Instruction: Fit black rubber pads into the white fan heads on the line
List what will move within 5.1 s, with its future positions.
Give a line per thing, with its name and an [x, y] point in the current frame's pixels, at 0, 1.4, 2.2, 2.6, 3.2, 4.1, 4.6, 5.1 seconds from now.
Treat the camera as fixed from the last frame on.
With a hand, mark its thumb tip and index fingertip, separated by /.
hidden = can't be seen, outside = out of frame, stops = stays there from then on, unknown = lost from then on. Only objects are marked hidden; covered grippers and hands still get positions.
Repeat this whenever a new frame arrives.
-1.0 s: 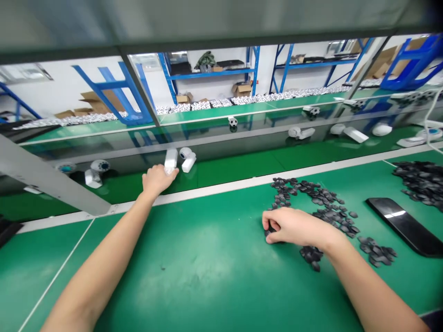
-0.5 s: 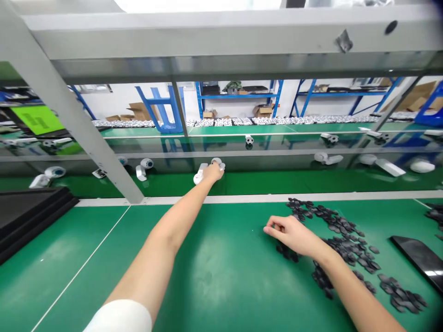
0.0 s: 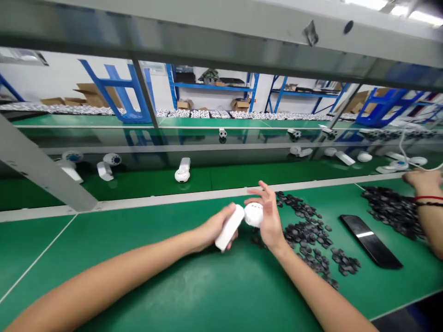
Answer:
white handheld fan: [237, 223] [219, 232] [220, 235] [217, 233] [215, 229] [229, 213] [224, 210] [226, 214]
black rubber pad: hidden [239, 220] [235, 219] [230, 216] [222, 212] hidden hidden hidden
left hand: [232, 201]/[240, 212] [227, 204]/[227, 205] [240, 223]/[231, 208] [236, 215]/[231, 207] [222, 198]/[227, 204] [244, 234]/[234, 201] [237, 222]/[232, 206] [235, 228]/[233, 198]
right hand: [266, 198]/[258, 184] [242, 223]/[242, 226] [234, 220]/[238, 224] [254, 212]/[255, 218] [245, 229]/[246, 230] [232, 223]/[244, 232] [258, 219]/[258, 222] [259, 226]/[257, 226]

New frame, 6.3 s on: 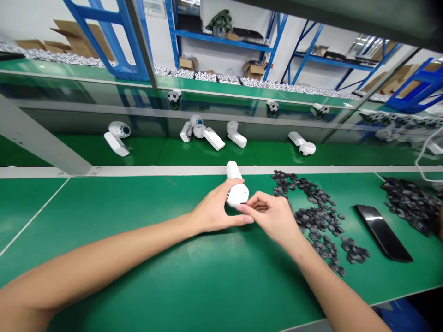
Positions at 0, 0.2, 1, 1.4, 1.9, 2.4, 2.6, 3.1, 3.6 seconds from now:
white handheld fan: [236, 187] [234, 190] [236, 185] [235, 181] [231, 174] [233, 176] [235, 177] [234, 182] [229, 172]
left hand: [251, 222]/[242, 182] [249, 220]/[243, 185] [243, 201]/[239, 182] [238, 192]/[235, 175] [238, 205]/[237, 185] [250, 218]/[246, 196] [250, 214]/[246, 198] [240, 196]/[241, 188] [239, 199]/[235, 174]
right hand: [240, 207]/[247, 211] [239, 208]/[247, 216] [271, 187]/[262, 194] [266, 201]/[267, 201] [244, 199]/[246, 204] [234, 206]/[249, 214] [236, 204]/[247, 213] [267, 221]/[272, 221] [265, 219]/[272, 228]

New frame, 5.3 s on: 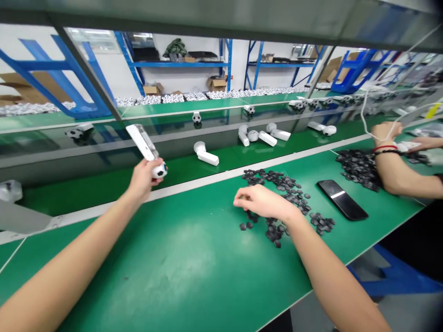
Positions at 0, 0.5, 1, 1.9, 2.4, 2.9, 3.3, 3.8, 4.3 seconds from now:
white handheld fan: [206, 154] [206, 154] [230, 144] [191, 221] [197, 230] [196, 226] [193, 226] [194, 224] [190, 200]
left hand: [163, 161]/[163, 162] [202, 152]/[197, 150] [238, 139]/[235, 136] [202, 192]/[204, 192] [218, 207]/[212, 195] [218, 203]/[216, 195] [215, 203]/[213, 194] [214, 201]/[211, 193] [213, 208]/[203, 182]
right hand: [235, 202]/[238, 208] [237, 191]/[237, 196] [238, 216]/[241, 212] [221, 209]/[216, 209] [215, 209]/[222, 214] [234, 203]/[236, 207] [248, 228]/[253, 228] [252, 229]/[254, 233] [216, 214]/[220, 216]

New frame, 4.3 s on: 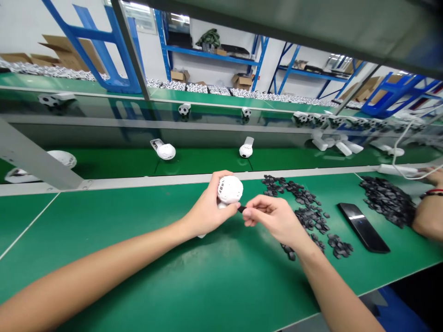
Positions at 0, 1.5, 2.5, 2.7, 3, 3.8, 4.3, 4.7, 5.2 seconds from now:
white handheld fan: [228, 194] [233, 197] [226, 196] [226, 194] [227, 194] [231, 194] [225, 192] [227, 193] [225, 183]
black rubber pad: hidden hidden [251, 208] [246, 204] [237, 205] [238, 206] hidden hidden hidden
left hand: [240, 205]/[234, 178] [245, 215]/[243, 184] [237, 213]/[231, 185] [236, 211]/[231, 184] [234, 214]/[233, 186] [243, 215]/[236, 189] [237, 204]/[235, 188] [236, 209]/[234, 190] [234, 212]/[237, 191]
right hand: [243, 212]/[244, 215] [262, 203]/[270, 207] [253, 209]/[251, 210] [249, 206]/[250, 208] [237, 209]/[242, 211] [236, 208]/[243, 215] [264, 199]/[263, 198] [267, 196]/[265, 200] [235, 204]/[239, 208]

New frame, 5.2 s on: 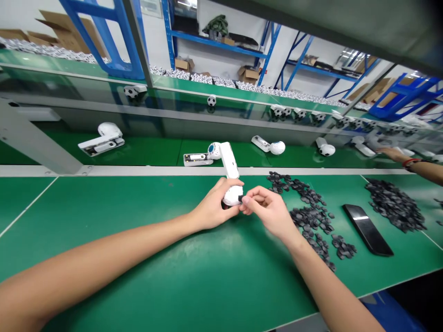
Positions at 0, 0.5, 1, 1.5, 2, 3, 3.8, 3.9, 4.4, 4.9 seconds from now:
white handheld fan: [231, 176] [234, 175] [249, 179] [243, 171] [249, 184] [284, 162] [233, 136] [234, 134] [251, 149] [287, 135]
white handheld fan: [102, 139] [102, 139] [102, 139] [102, 139] [102, 139] [102, 139] [102, 139] [102, 139] [102, 139] [230, 129]
left hand: [240, 207]/[244, 186] [250, 213]/[245, 192] [241, 199]/[240, 197] [241, 201]/[239, 181] [239, 211]/[249, 193] [234, 185]/[229, 179] [215, 143]/[207, 148] [218, 145]/[208, 147] [234, 156]/[226, 150] [233, 143]/[227, 136]
right hand: [243, 199]/[246, 203] [238, 204]/[248, 210] [277, 188]/[275, 192] [271, 188]/[270, 194] [245, 203]/[246, 206] [289, 187]/[277, 185] [393, 231]/[381, 225] [391, 230]/[386, 225] [357, 223]/[382, 218] [361, 222]/[379, 217]

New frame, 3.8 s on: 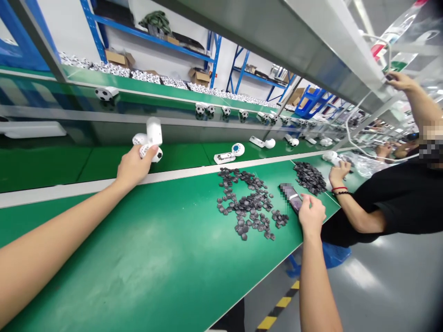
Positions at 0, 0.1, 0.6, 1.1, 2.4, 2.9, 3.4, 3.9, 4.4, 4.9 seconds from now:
white handheld fan: [152, 140] [155, 138] [174, 151] [205, 136] stops
white handheld fan: [139, 141] [139, 141] [139, 141] [154, 135] [120, 197] [114, 184] [111, 180] [126, 172] [131, 177] [108, 142]
black rubber pad: hidden hidden hidden hidden hidden hidden [185, 197] [186, 197] [181, 193] [176, 189]
left hand: [157, 149]/[151, 154] [162, 150]/[153, 154] [181, 160]/[174, 155] [179, 147]/[173, 140] [190, 203]/[190, 191] [181, 181]/[187, 189] [182, 181]/[188, 182] [184, 182]/[188, 186] [187, 193]/[191, 188] [176, 174]/[185, 173]
right hand: [307, 198]/[302, 195] [306, 198]/[304, 195] [288, 198]/[302, 190] [291, 197]/[301, 190] [224, 209]/[221, 211] [220, 205]/[216, 209] [188, 195]/[191, 202] [186, 198]/[193, 205] [217, 197]/[219, 201] [200, 199]/[199, 201]

